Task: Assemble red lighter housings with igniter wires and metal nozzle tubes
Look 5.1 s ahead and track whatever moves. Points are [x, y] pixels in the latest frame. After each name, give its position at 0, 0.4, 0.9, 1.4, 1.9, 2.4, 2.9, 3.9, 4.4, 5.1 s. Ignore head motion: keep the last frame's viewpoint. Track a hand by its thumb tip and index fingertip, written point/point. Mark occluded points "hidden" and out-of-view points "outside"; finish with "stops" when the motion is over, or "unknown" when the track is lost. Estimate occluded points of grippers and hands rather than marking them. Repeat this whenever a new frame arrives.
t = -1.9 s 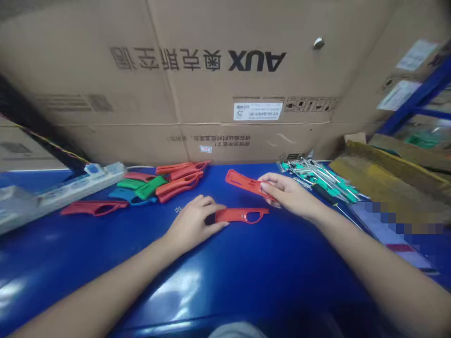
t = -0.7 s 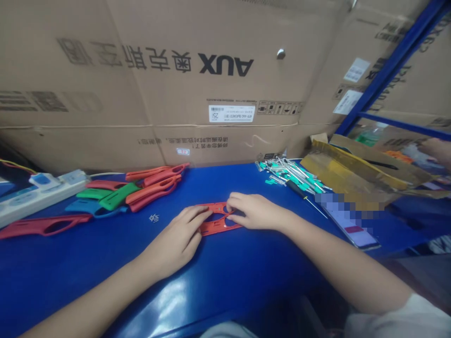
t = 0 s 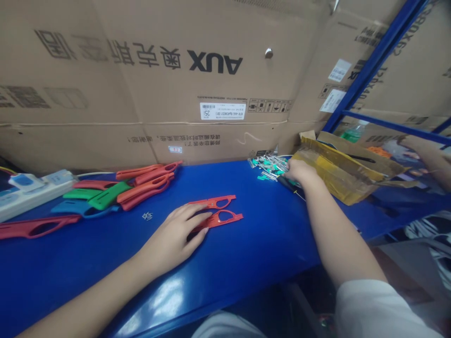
red lighter housing half (base): [216, 220] [214, 217] [209, 216] [209, 220] [204, 221] [203, 221] [202, 222] [207, 223] [206, 225] [207, 227]
metal nozzle tube with green tip and wires: hidden [273, 156] [234, 191] [232, 196] [232, 197] [230, 208] [233, 209] [240, 214] [238, 217] [239, 220]
left hand: [205, 228]/[215, 215] [202, 227]/[209, 214] [202, 223]/[205, 204] [200, 228]/[209, 222] [200, 221]/[202, 217] [199, 223]/[202, 217] [201, 221]/[198, 209] [202, 223]/[207, 217] [202, 231]/[210, 218] [204, 232]/[212, 218]

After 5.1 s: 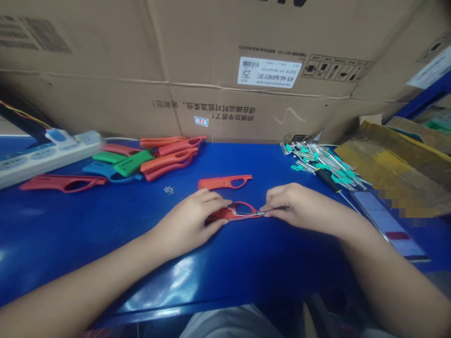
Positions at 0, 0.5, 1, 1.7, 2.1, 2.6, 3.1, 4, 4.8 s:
metal nozzle tube with green tip and wires: [267, 212] [256, 204] [257, 203] [260, 204] [258, 204] [259, 208] [250, 210] [245, 217] [246, 218]
left hand: [226, 218]/[237, 204] [225, 215]/[231, 202] [224, 215]/[231, 201] [225, 215]/[231, 202] [226, 216]/[234, 203] [227, 217]/[235, 207] [230, 222]/[240, 212] [232, 225]/[239, 216] [231, 227]/[237, 215]
right hand: [266, 213]/[262, 220] [268, 206]/[266, 217] [257, 211]/[248, 203] [248, 211]/[243, 207] [247, 212]/[245, 210] [247, 212]/[244, 215] [247, 213]/[243, 212] [247, 216]/[247, 219] [246, 215]/[253, 217]

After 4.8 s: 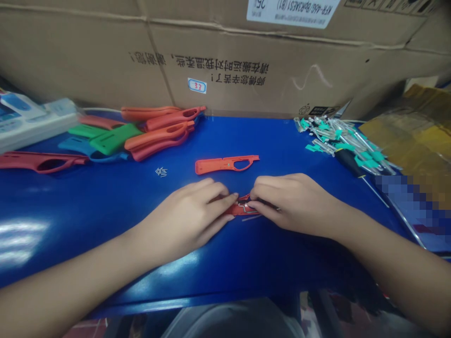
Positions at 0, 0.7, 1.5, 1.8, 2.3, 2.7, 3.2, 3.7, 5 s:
red lighter housing half (base): [236, 208] [235, 208] [232, 204] [232, 203] [232, 203] [232, 202] [236, 200] [233, 195] [232, 197]
metal nozzle tube with green tip and wires: [250, 206] hidden hidden hidden [280, 198] [281, 198] [263, 202] [280, 195] [280, 195]
left hand: [232, 216]/[239, 202] [228, 217]/[234, 208] [226, 219]/[243, 213] [225, 219]/[242, 213] [226, 218]/[242, 214] [226, 217]/[242, 211] [227, 217]/[242, 207] [223, 199]/[236, 185] [222, 203]/[240, 191]
right hand: [250, 203]/[259, 205] [252, 215]/[254, 210] [257, 212]/[266, 216] [257, 211]/[258, 213] [262, 209]/[254, 214] [260, 210]/[252, 213] [262, 192]/[262, 197] [326, 144]/[316, 141] [281, 184]/[281, 180]

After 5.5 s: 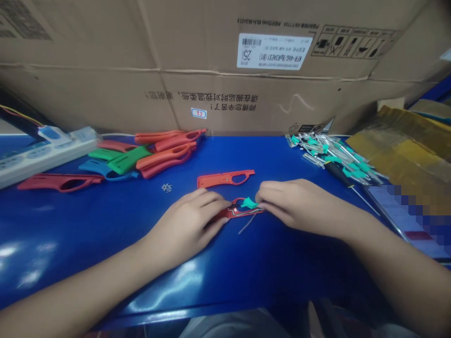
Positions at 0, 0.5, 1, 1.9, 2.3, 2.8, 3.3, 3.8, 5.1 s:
green plastic trigger: [249, 203] [240, 209] [239, 210] [242, 211] [243, 212] stops
left hand: [227, 217]/[233, 209] [228, 221]/[236, 214] [228, 222]/[234, 212] [230, 223]/[241, 209] [227, 224]/[242, 209] [226, 225]/[242, 211] [232, 225]/[240, 204] [225, 226]/[240, 211] [231, 224]/[242, 202]
right hand: [262, 204]/[264, 208] [252, 212]/[254, 213] [259, 208]/[256, 215] [263, 213]/[253, 218] [267, 214]/[251, 218] [272, 214]/[255, 221] [269, 215]/[256, 222] [261, 214]/[254, 220] [257, 220]/[256, 216]

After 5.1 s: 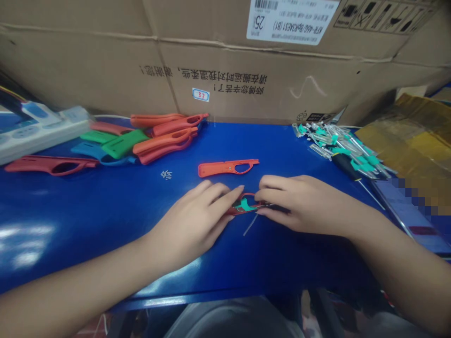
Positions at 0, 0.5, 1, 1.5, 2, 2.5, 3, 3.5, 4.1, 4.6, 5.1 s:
red lighter housing half (base): [233, 208] [235, 209] [235, 208] [233, 206] [235, 201] [234, 199] [223, 202] [234, 200] stops
clear lighter gas tank: hidden hidden hidden hidden hidden [319, 148] [243, 203] [219, 181] [224, 186] [226, 190] [226, 194]
left hand: [234, 214]/[245, 192] [233, 214]/[247, 196] [233, 214]/[248, 195] [232, 211]/[243, 192] [231, 212]/[243, 200] [231, 207]/[243, 197] [242, 213]/[244, 191] [223, 175]/[221, 194] [230, 183]/[226, 195] [234, 194]/[233, 189] [233, 200]/[235, 194]
right hand: [261, 210]/[259, 206] [253, 211]/[260, 207] [251, 208]/[259, 207] [254, 204]/[262, 200] [343, 122]/[338, 123] [313, 150]/[316, 149] [238, 204]/[237, 197] [255, 216]/[249, 213] [245, 202]/[247, 204] [246, 197]/[251, 201] [247, 195]/[245, 195]

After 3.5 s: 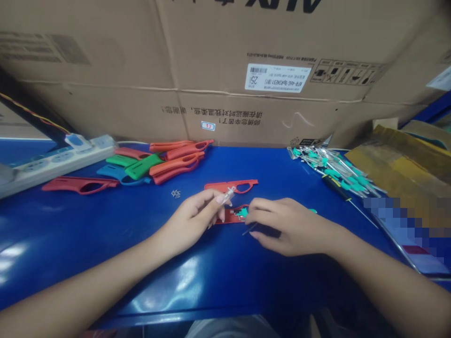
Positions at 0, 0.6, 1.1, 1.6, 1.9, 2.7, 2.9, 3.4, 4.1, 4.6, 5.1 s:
clear lighter gas tank: [223, 200] [228, 205] [229, 208] [230, 211] [229, 213] [229, 215] [229, 216] [229, 217] [229, 213] stops
left hand: [227, 195]/[226, 212] [233, 202]/[230, 213] [236, 212]/[236, 207] [236, 217]/[237, 212] [235, 218]/[237, 212] [234, 220]/[237, 214] [234, 221]/[237, 214] [236, 223]/[239, 215] [236, 218]/[236, 211] [236, 220]/[238, 213] [235, 216]/[237, 209]
right hand: [256, 233]/[250, 230] [246, 219]/[249, 221] [247, 214]/[252, 218] [248, 213]/[247, 213] [248, 212]/[247, 213] [246, 213]/[249, 216] [246, 212]/[250, 218] [247, 214]/[250, 220] [245, 209]/[251, 213] [246, 211]/[249, 217] [246, 211]/[253, 218]

